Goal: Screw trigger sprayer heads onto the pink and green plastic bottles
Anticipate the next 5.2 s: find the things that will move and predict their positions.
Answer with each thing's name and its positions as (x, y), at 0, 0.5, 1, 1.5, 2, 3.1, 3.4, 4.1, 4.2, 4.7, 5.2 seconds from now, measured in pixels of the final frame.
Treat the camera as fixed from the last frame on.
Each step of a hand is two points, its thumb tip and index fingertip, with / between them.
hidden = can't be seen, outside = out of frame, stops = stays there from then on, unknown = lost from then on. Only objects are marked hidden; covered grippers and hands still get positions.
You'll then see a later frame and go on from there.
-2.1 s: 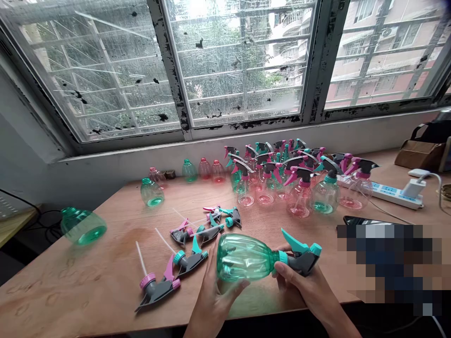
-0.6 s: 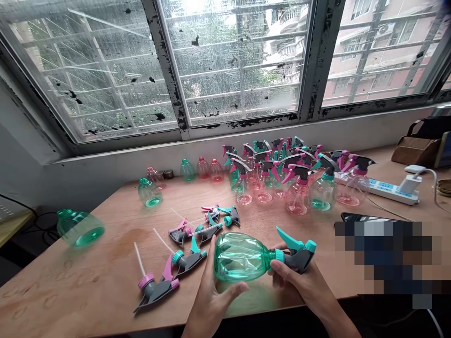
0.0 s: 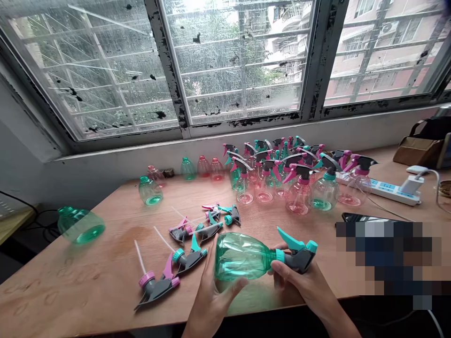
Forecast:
right hand: (272, 258)/(271, 253) (273, 258)/(272, 253) (274, 257)/(272, 251) (275, 256)/(274, 250) (275, 256)/(273, 250) (276, 256)/(274, 251) (275, 257)/(272, 251) (278, 251)/(277, 246) (276, 252)/(275, 248) (275, 254)/(272, 248) (277, 253)/(276, 249)

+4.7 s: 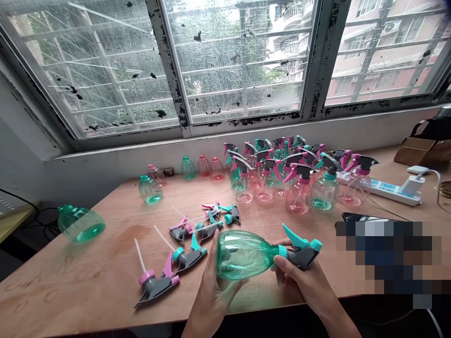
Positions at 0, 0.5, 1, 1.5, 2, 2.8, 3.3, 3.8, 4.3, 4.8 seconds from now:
left hand: (244, 272)/(219, 232) (244, 272)/(220, 232) (244, 276)/(223, 234) (245, 276)/(222, 234) (241, 267)/(221, 231) (245, 274)/(218, 232) (243, 273)/(219, 232) (243, 274)/(219, 233) (246, 273)/(223, 232) (237, 264)/(224, 233)

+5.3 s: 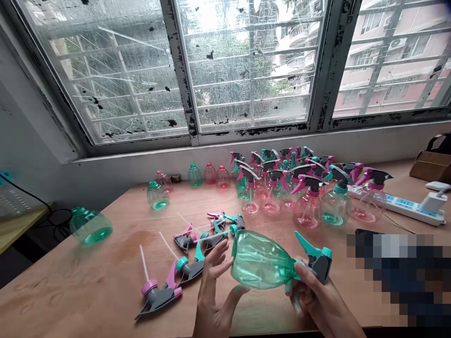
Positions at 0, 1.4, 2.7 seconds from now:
green plastic bottle: (261, 261) (248, 281) (281, 217)
teal and gray trigger sprayer head: (316, 265) (310, 284) (281, 189)
left hand: (242, 281)/(234, 262) (248, 303)/(223, 258) (264, 307)/(262, 268)
right hand: (293, 263)/(295, 273) (290, 279)/(282, 290) (277, 199)/(291, 204)

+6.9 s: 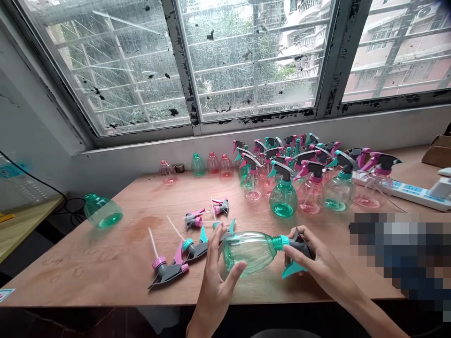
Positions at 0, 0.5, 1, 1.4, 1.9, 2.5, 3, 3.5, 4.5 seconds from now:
pale green plastic bottle: (249, 253) (256, 244) (255, 250) stops
teal and gray trigger sprayer head: (297, 251) (303, 256) (303, 261) (303, 262) (305, 262) (306, 258) stops
left hand: (239, 258)/(224, 226) (249, 259)/(232, 224) (250, 266)/(233, 228) (253, 276)/(223, 228) (255, 276)/(227, 228) (253, 273)/(229, 227) (252, 272)/(228, 228) (250, 270)/(228, 228) (245, 268)/(232, 229)
right hand: (284, 246)/(290, 246) (285, 252)/(283, 243) (284, 259)/(283, 252) (283, 262)/(285, 257) (285, 260)/(284, 252) (287, 253)/(285, 247) stops

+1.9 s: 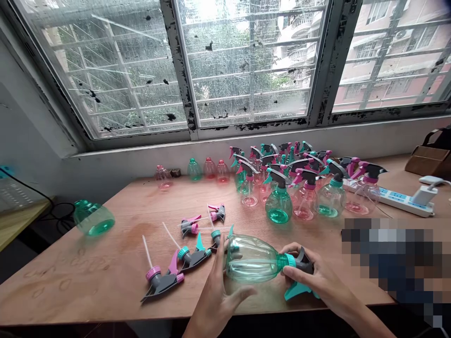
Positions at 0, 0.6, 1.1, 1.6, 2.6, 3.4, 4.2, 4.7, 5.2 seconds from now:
left hand: (253, 285)/(225, 235) (250, 281)/(226, 235) (249, 280)/(226, 235) (247, 278)/(225, 235) (243, 276)/(229, 236) (253, 283)/(230, 235) (251, 280)/(228, 236) (250, 281)/(228, 235) (249, 283)/(227, 236)

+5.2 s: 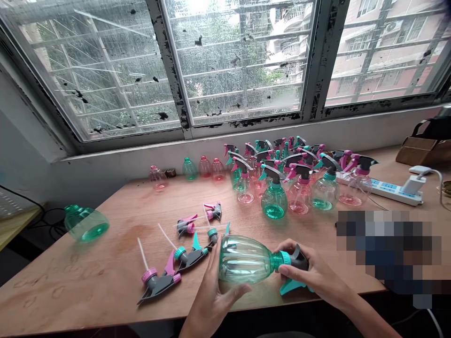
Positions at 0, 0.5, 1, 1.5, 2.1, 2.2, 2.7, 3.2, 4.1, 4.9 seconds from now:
left hand: (245, 281)/(223, 235) (246, 280)/(219, 234) (250, 289)/(219, 234) (251, 294)/(219, 234) (248, 290)/(217, 235) (244, 289)/(219, 235) (248, 286)/(220, 234) (246, 285)/(217, 235) (247, 283)/(223, 235) (244, 281)/(223, 235)

